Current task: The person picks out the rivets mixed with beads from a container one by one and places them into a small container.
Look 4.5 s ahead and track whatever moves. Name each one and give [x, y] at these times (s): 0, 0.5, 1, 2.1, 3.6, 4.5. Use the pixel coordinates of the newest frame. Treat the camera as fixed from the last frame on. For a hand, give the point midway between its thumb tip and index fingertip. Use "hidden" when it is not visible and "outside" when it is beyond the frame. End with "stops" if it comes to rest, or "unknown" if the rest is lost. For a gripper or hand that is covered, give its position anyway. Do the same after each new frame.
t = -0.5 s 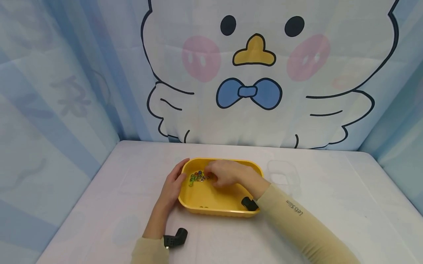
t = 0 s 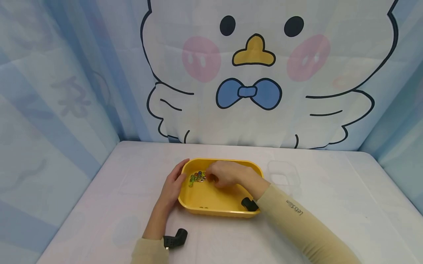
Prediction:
small silver rivet: hidden [208, 179] [207, 180] [208, 177] [236, 163] [255, 162]
right hand: [213, 182] [214, 183] [213, 184] [212, 177] [238, 165] [256, 163]

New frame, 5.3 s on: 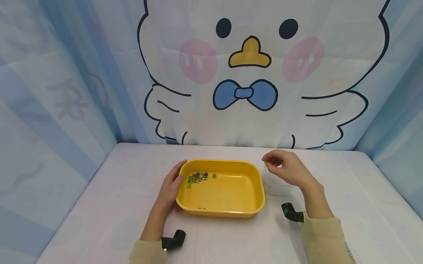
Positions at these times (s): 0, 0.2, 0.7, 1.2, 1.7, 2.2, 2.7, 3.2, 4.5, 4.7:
small silver rivet: [264, 161] [267, 162] [271, 172] hidden hidden hidden hidden hidden hidden hidden
right hand: [266, 163] [269, 163] [273, 165] [272, 164] [268, 163] [266, 160] [261, 156] [256, 151] [229, 154] [225, 156]

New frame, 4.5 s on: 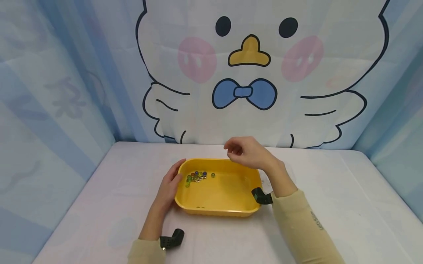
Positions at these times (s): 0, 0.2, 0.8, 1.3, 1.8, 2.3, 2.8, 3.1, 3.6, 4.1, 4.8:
right hand: [228, 154] [224, 155] [216, 160] [210, 166] [206, 172] [205, 177] [204, 179] [204, 181] [206, 184] [207, 185] [210, 186]

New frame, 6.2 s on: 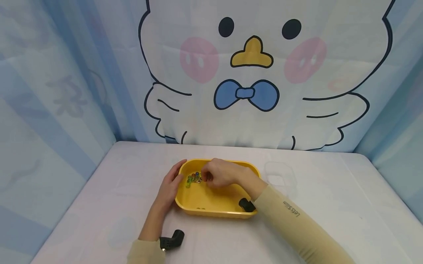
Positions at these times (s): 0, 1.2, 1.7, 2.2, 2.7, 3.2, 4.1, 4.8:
small silver rivet: [202, 178] [213, 171] [220, 168] [229, 165] [240, 168] [251, 167] [265, 170] [271, 171]
right hand: [208, 182] [216, 172] [223, 170] [232, 168] [242, 170] [253, 169] [267, 172] [273, 171]

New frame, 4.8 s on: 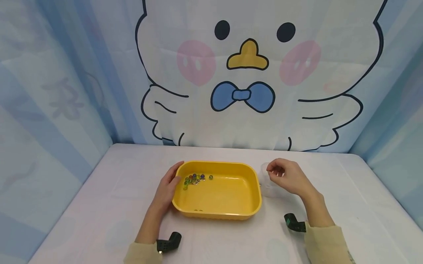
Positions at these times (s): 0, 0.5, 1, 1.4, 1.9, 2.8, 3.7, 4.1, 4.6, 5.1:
right hand: [269, 172] [268, 170] [265, 168] [263, 165] [255, 162] [237, 157] [222, 157] [216, 160] [211, 164] [208, 169]

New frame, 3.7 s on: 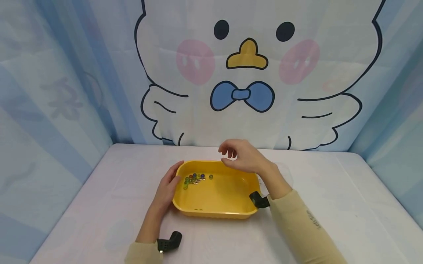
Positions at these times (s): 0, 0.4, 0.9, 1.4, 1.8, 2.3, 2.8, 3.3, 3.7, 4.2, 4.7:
right hand: [222, 157] [216, 159] [211, 164] [208, 169] [205, 173] [204, 176] [204, 179] [205, 181] stops

